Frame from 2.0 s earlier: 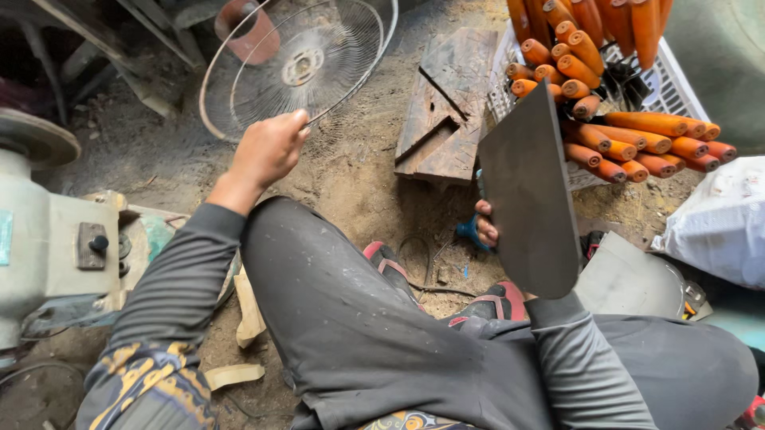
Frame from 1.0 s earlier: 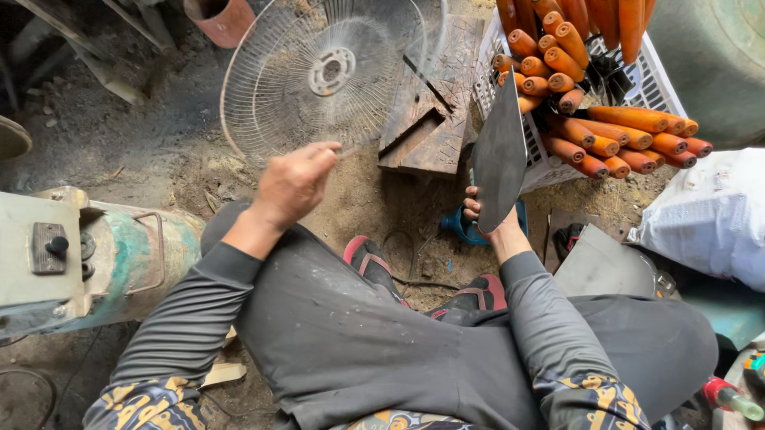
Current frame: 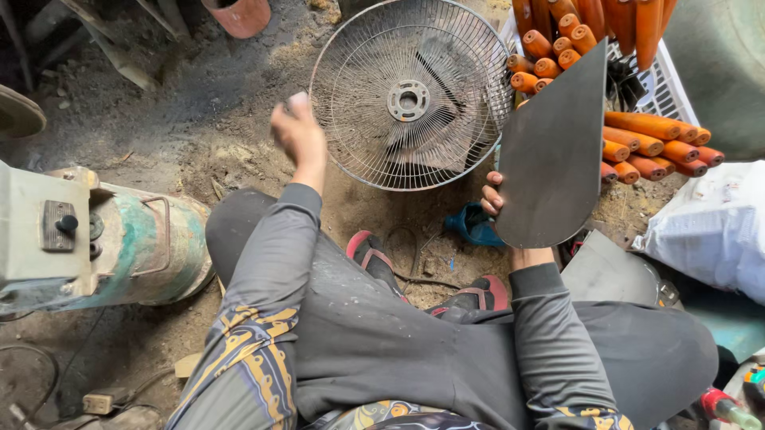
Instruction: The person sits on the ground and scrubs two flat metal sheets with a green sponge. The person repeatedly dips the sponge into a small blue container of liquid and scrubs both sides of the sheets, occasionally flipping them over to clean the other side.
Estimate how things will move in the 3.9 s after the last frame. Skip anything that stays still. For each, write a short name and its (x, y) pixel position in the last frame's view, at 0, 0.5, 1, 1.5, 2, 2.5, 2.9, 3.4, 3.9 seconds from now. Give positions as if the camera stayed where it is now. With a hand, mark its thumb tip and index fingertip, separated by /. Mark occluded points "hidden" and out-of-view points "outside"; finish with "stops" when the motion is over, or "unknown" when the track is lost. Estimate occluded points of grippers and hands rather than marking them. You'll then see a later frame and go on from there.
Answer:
flat metal sheet with rounded end: (552, 155) (558, 152) (561, 139) (517, 113) (487, 125) (490, 126) (443, 130) (401, 159) (404, 173)
round wire fan guard: (408, 100) (400, 97) (382, 71) (261, 130) (239, 135) (299, 152) (308, 157) stops
grooved wooden block: (438, 107) (426, 105) (410, 93) (302, 140) (306, 141) (313, 159) stops
large green sponge block: hidden hidden hidden hidden hidden hidden (467, 162) (443, 167) (441, 150)
left hand: (298, 99)/(283, 106) (387, 149)/(391, 160) (365, 121)/(361, 120) (293, 190)/(301, 189) (321, 158)/(295, 151) (359, 200)/(358, 189) (357, 142)/(374, 152) (379, 193)/(382, 181) (373, 187)/(374, 172)
right hand: (544, 169)/(507, 158) (532, 161)/(504, 157) (522, 155)/(499, 151) (477, 136)/(454, 138) (469, 140)/(435, 145) (472, 140)/(438, 142) (465, 153)/(461, 150) (424, 182)/(466, 156) (424, 171)/(463, 135)

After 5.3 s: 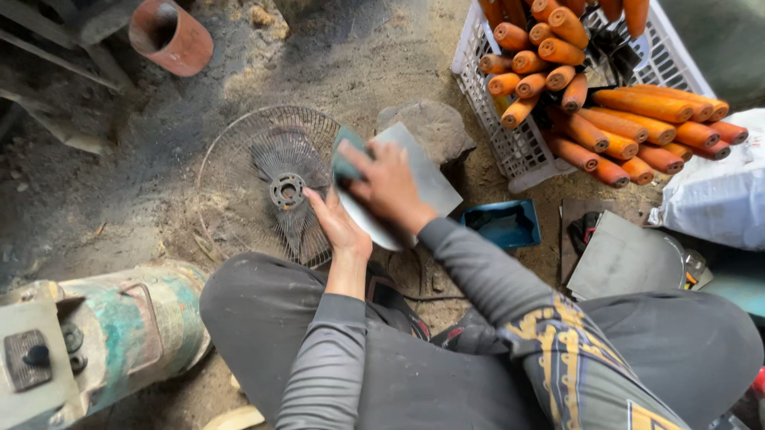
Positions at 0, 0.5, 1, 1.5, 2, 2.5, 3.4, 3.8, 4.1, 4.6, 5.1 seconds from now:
flat metal sheet with rounded end: (397, 189) (387, 182) (414, 167) (412, 162) (379, 176) (380, 176) (372, 178) (381, 169) (366, 170) (375, 129) (380, 144)
large green sponge block: (350, 160) (394, 223) (427, 180) (495, 101) (374, 181) (347, 187) (389, 124) (368, 199) (423, 161) (650, 242) (638, 273)
left hand: (303, 191)/(341, 167) (343, 182)/(326, 162) (408, 192)/(379, 158) (383, 187)/(383, 165) (332, 185)/(349, 173) (305, 192)/(334, 172) (296, 188)/(332, 164) (299, 192)/(335, 164) (330, 176)/(343, 164) (346, 158)/(352, 145) (348, 169)/(353, 158)
right hand: (350, 180)/(343, 141) (400, 258)/(384, 215) (450, 211)/(425, 171) (455, 156)/(510, 79) (372, 205)/(372, 167) (348, 212)/(340, 177) (383, 146)/(385, 111) (363, 223)/(362, 186) (409, 185)/(414, 150) (627, 239)/(661, 231) (486, 219)/(481, 215)

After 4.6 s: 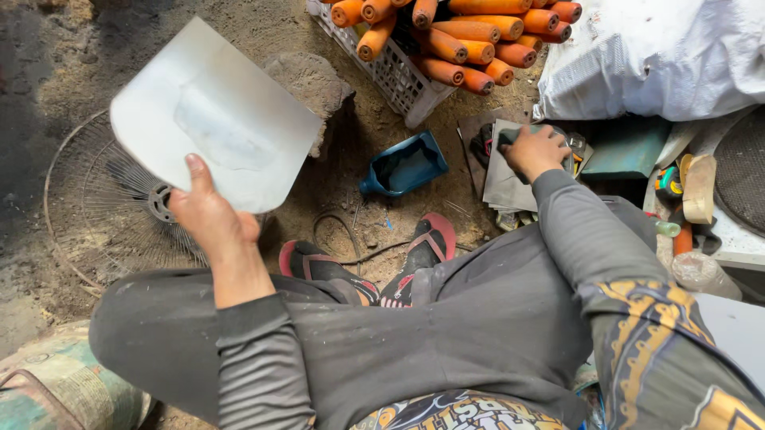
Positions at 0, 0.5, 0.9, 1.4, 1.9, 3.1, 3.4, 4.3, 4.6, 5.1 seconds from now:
flat metal sheet with rounded end: (215, 119) (235, 134) (238, 135) (244, 143) (244, 149) (255, 158) (274, 152) (285, 175) (279, 178) (320, 185)
large green sponge block: (520, 143) (520, 174) stops
small green sponge piece: hidden hidden hidden hidden hidden (395, 165) (327, 182) (295, 254) (363, 163) (318, 174)
left hand: (194, 161)/(199, 145) (208, 172)/(213, 159) (199, 173)/(207, 163) (206, 176)/(218, 165) (206, 179)/(219, 171) (218, 183)/(221, 172) (223, 188)/(237, 171) (234, 232)/(248, 203) (233, 235)/(243, 207) (259, 233)/(281, 202)
right hand: (503, 147)/(526, 131) (384, 173)/(378, 171) (399, 176)/(400, 176) (400, 173)/(394, 167) (399, 169)/(396, 166) (393, 161)/(394, 154) (345, 198)/(331, 187) (319, 261)/(310, 251) (367, 172)/(369, 165) (328, 179)/(318, 169)

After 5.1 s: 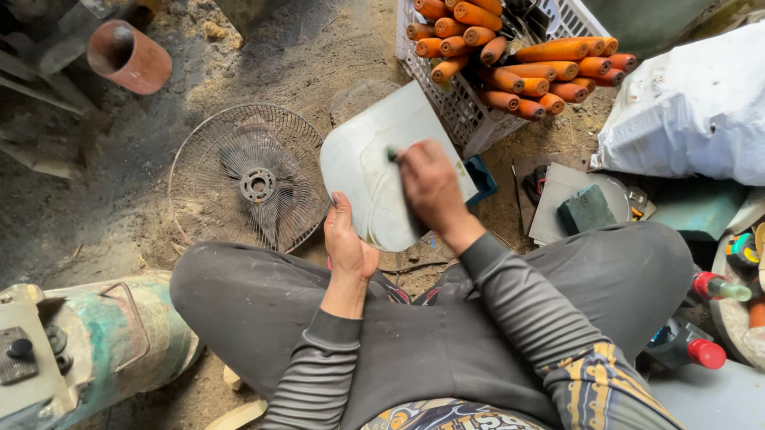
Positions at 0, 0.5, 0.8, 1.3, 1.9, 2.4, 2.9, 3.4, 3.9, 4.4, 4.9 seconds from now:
flat metal sheet with rounded end: (392, 167) (375, 170) (364, 161) (415, 178) (407, 188) (412, 179) (379, 163) (388, 165) (405, 212) (398, 193) (402, 190)
small green sponge piece: (393, 155) (429, 148) (421, 164) (358, 165) (411, 116) (387, 155) (447, 141) (376, 193) (378, 140) (420, 125) (332, 180)
left hand: (334, 194)/(357, 177) (321, 186)/(342, 172) (310, 187)/(327, 170) (356, 192)/(374, 181) (361, 193)/(379, 190) (351, 188)/(368, 176) (324, 185)/(339, 168) (330, 187)/(345, 171) (349, 191)/(371, 187) (347, 195)/(359, 180) (368, 204)/(367, 185)
right hand: (400, 162)/(394, 151) (428, 154)/(433, 154) (419, 179)/(425, 181) (377, 170)/(376, 167) (416, 132)/(417, 131) (398, 160)/(403, 159) (443, 153)/(452, 154) (387, 200)/(388, 199) (382, 147)/(388, 138) (422, 128)/(429, 126) (343, 189)/(343, 181)

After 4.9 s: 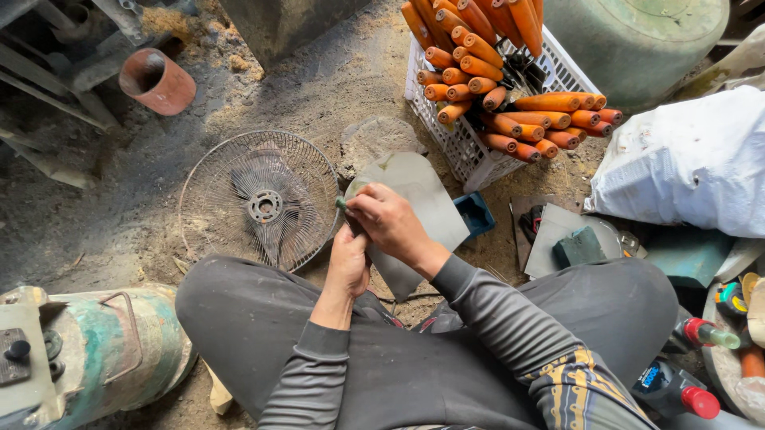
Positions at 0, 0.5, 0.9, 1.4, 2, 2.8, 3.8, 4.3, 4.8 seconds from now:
flat metal sheet with rounded end: (406, 219) (404, 222) (398, 221) (400, 231) (374, 196) (366, 194) (337, 179) (372, 198) (389, 214)
small green sponge piece: (342, 203) (369, 177) (438, 148) (429, 186) (449, 184) (355, 245) (362, 236) (424, 165) (432, 160)
left hand: (373, 230)/(373, 211) (377, 231)/(377, 211) (353, 209)/(364, 201) (350, 222)/(375, 186) (343, 224)/(346, 211) (321, 206)/(339, 207) (295, 209)/(314, 195) (327, 210)/(353, 207) (349, 216)/(366, 221)
right hand: (352, 213)/(352, 205) (377, 187)/(379, 185) (440, 151)/(443, 154) (431, 181)/(434, 186) (451, 176)/(449, 183) (376, 249)/(364, 238) (379, 248)/(372, 236) (439, 172)/(435, 160) (439, 171)/(438, 160)

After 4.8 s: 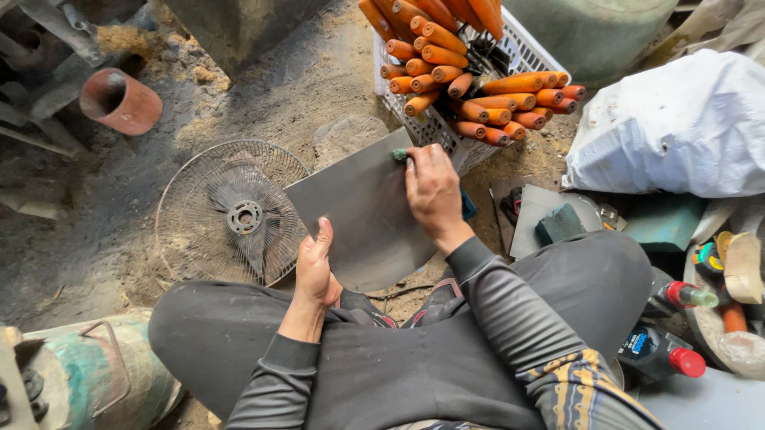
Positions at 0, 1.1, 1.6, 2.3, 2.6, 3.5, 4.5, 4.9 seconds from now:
flat metal sheet with rounded end: (365, 213) (381, 221) (374, 219) (390, 251) (389, 252) (326, 180) (303, 174) (322, 181)
small green sponge piece: (399, 154) (423, 139) (393, 158) (374, 169) (360, 189) (381, 178) (341, 241) (380, 182)
left hand: (323, 219)/(342, 222) (352, 232)/(354, 215) (348, 233)/(344, 213) (318, 194)/(352, 214) (365, 222)/(375, 227) (281, 204)/(287, 192) (254, 205)/(263, 188) (271, 202)/(279, 186)
right hand: (407, 164)/(405, 152) (426, 150)/(432, 149) (397, 167)/(398, 167) (383, 179)/(389, 169) (368, 198)/(373, 185) (385, 186)/(385, 178) (359, 245)/(351, 233) (389, 192)/(387, 192)

